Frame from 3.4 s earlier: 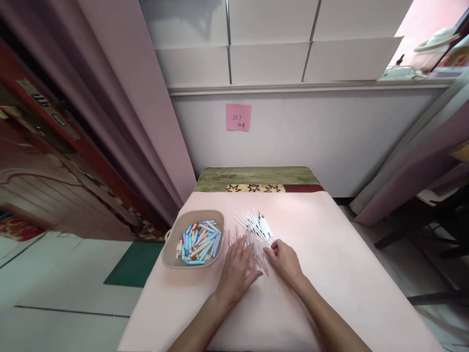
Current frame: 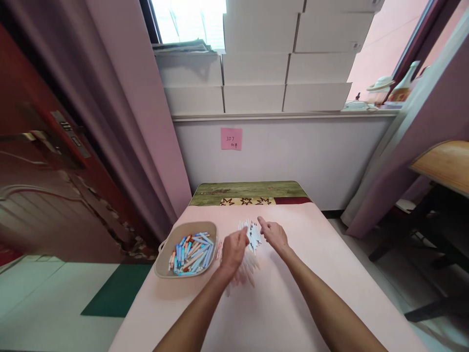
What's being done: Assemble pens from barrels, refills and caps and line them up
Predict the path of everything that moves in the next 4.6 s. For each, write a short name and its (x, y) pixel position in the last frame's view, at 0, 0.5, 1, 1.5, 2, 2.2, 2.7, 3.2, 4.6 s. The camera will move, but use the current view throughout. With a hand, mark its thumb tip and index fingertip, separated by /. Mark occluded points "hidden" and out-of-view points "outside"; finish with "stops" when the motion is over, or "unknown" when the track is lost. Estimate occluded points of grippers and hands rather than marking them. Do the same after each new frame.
translucent pen barrel: hidden hidden hidden hidden hidden hidden hidden (247, 243) (239, 249)
left hand: (248, 232)/(251, 244) (236, 204)/(250, 233) (244, 250)/(244, 262) (237, 274)/(240, 272) (236, 274)/(240, 271) (236, 275)/(240, 271) (262, 263)/(261, 266) (247, 246)/(249, 246) (243, 248)/(237, 247)
right hand: (260, 221)/(261, 233) (262, 206)/(254, 232) (259, 240)/(263, 252) (261, 243)/(262, 250) (259, 249)/(259, 255) (260, 251)/(259, 255) (269, 236)/(269, 235) (272, 235)/(272, 229) (271, 235)/(271, 238)

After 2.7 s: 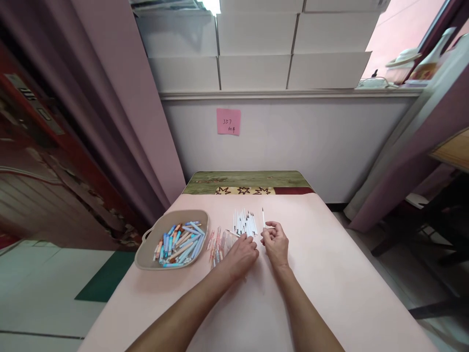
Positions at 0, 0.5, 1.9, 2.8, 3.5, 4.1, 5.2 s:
white pen refill: (264, 220) (269, 218) (265, 228) (258, 231) (232, 240) (227, 241) (255, 231)
translucent pen barrel: hidden (238, 235) (229, 241) (240, 246) (237, 245) (232, 248) (254, 242)
left hand: (256, 257)/(255, 261) (238, 238)/(240, 238) (233, 241)/(228, 238) (243, 250)/(244, 241) (236, 244)/(232, 243) (226, 239)/(226, 242) (177, 257)/(177, 266)
right hand: (265, 228)/(265, 227) (268, 227)/(268, 221) (267, 227)/(267, 230) (260, 228)/(260, 233) (237, 250)/(237, 242) (233, 255)/(233, 249) (252, 237)/(255, 234)

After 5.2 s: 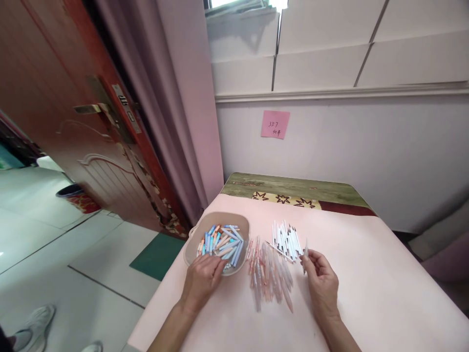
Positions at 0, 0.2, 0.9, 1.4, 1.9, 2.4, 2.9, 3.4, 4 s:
white pen refill: (306, 250) (303, 249) (295, 248) (295, 251) (296, 252) (297, 251) (312, 255) (294, 251) (296, 247)
translucent pen barrel: (305, 263) (303, 259) (297, 258) (297, 261) (298, 261) (299, 260) (309, 269) (300, 257) (302, 251)
left hand: (224, 260)/(222, 267) (226, 262)/(222, 272) (218, 242)/(221, 238) (215, 239)/(220, 233) (216, 234)/(217, 232) (219, 243)/(221, 244) (227, 250)/(229, 247) (275, 270)/(277, 273) (268, 285)/(272, 290)
right hand: (304, 257)/(305, 253) (302, 257)/(302, 254) (296, 260)/(297, 257) (297, 263)/(297, 258) (298, 263)/(298, 257) (298, 262)/(299, 256) (312, 264)/(307, 264) (296, 255)/(295, 254) (295, 245)/(298, 253)

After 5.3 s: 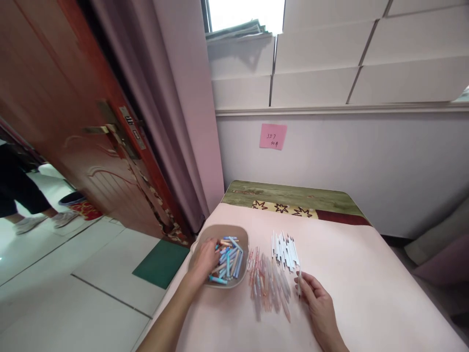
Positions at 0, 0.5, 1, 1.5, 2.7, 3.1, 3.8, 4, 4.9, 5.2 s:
white pen refill: (298, 274) (303, 269) (302, 273) (301, 275) (295, 273) (287, 273) (264, 278) (264, 280) (308, 277) (314, 282)
translucent pen barrel: (300, 286) (299, 282) (300, 285) (299, 286) (295, 285) (288, 283) (268, 285) (268, 287) (307, 289) (312, 294)
pale pen cap: hidden hidden hidden hidden hidden hidden (255, 265) (255, 268) (263, 295) (258, 300)
left hand: (217, 252)/(221, 246) (227, 255)/(228, 246) (215, 248)/(216, 245) (208, 255)/(212, 254) (216, 255)/(217, 254) unknown
right hand: (300, 279)/(298, 274) (303, 275)/(300, 271) (302, 278)/(299, 273) (301, 280)/(297, 274) (297, 281)/(296, 275) (286, 280)/(287, 269) (267, 289)/(261, 286) (267, 291)/(263, 287) (307, 279)/(302, 277) (311, 286)/(311, 283)

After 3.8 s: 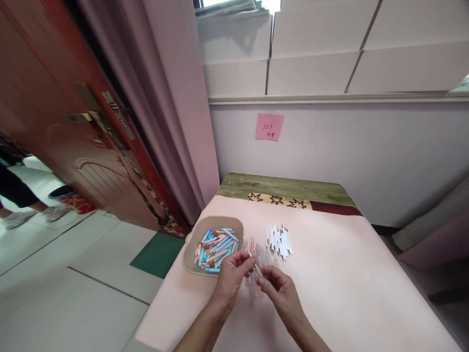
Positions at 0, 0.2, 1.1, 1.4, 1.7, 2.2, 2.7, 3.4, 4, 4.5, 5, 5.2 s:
white pen refill: (256, 268) (256, 270) (301, 267) (307, 272) (314, 273) (315, 267) (309, 271) (325, 271) (308, 275) (292, 287) stops
translucent pen barrel: (260, 275) (261, 277) (303, 280) (310, 286) (317, 286) (326, 280) (323, 284) (341, 287) (320, 289) (300, 302) stops
white pen refill: hidden hidden hidden hidden hidden hidden hidden (341, 261) (305, 265) (307, 272) (318, 272) (308, 282)
translucent pen barrel: hidden hidden hidden hidden hidden hidden hidden hidden (251, 288) (252, 292) (254, 284) (261, 288)
pale pen cap: (248, 256) (248, 259) (255, 284) (251, 289) (258, 276) hidden hidden hidden hidden hidden hidden hidden
left hand: (257, 260)/(254, 263) (253, 260)/(250, 260) (260, 289)/(260, 294) (252, 297)/(254, 302) (262, 284)/(262, 289) (273, 235)/(267, 230) (272, 236)/(266, 235) (291, 299)/(288, 303) (252, 296)/(251, 301) (261, 294)/(258, 293) (251, 283)/(248, 274) (252, 278)/(251, 274)
right hand: (259, 278)/(254, 275) (260, 280)/(256, 277) (298, 268)/(294, 266) (302, 274)/(302, 272) (306, 273)/(304, 272) (308, 271)/(307, 272) (307, 272)/(306, 273) (327, 268)/(319, 267) (308, 271)/(309, 272) (317, 281)/(311, 277) (330, 289)/(326, 279) (318, 295)/(313, 282)

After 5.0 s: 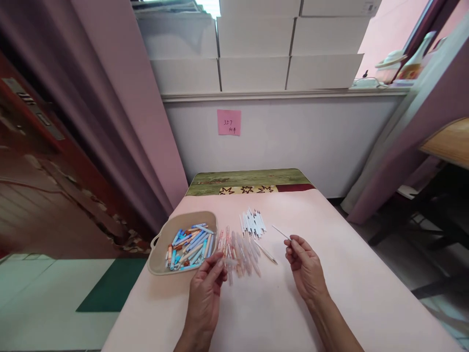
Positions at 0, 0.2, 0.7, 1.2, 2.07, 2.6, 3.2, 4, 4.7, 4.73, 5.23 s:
white pen refill: (264, 250) (264, 250) (264, 250) (264, 250) (264, 250) (264, 250) (264, 250) (263, 248) (268, 247) (268, 246) (273, 247)
translucent pen barrel: (270, 258) (270, 258) (270, 258) (270, 258) (270, 258) (270, 258) (270, 258) (269, 253) (275, 254) (276, 254) (282, 248)
white pen refill: (282, 234) (275, 242) (274, 260) (278, 262) (277, 266) (274, 265) (263, 264) (231, 253) (225, 252) (226, 252) (242, 262)
translucent pen barrel: (228, 261) (236, 264) (238, 259) (238, 264) (240, 258) (239, 260) (241, 264) (214, 258) (208, 255) (209, 254) (225, 254)
left hand: (224, 260)/(221, 255) (226, 258)/(224, 254) (230, 248)/(232, 253) (242, 253)/(243, 253) (237, 256)/(242, 253) (242, 260)/(243, 259) (256, 267)/(251, 261) (226, 256)/(226, 252) (221, 252)/(220, 251) (223, 251)/(222, 251) (238, 256)/(237, 256)
right hand: (292, 242)/(290, 238) (282, 248)/(279, 242) (289, 260)/(282, 257) (283, 257)/(279, 260) (282, 269)/(278, 264) (281, 267)/(277, 263) (272, 265)/(271, 265) (273, 256)/(274, 258) (277, 259)/(275, 255) (277, 258)/(275, 255) (279, 248)/(279, 246)

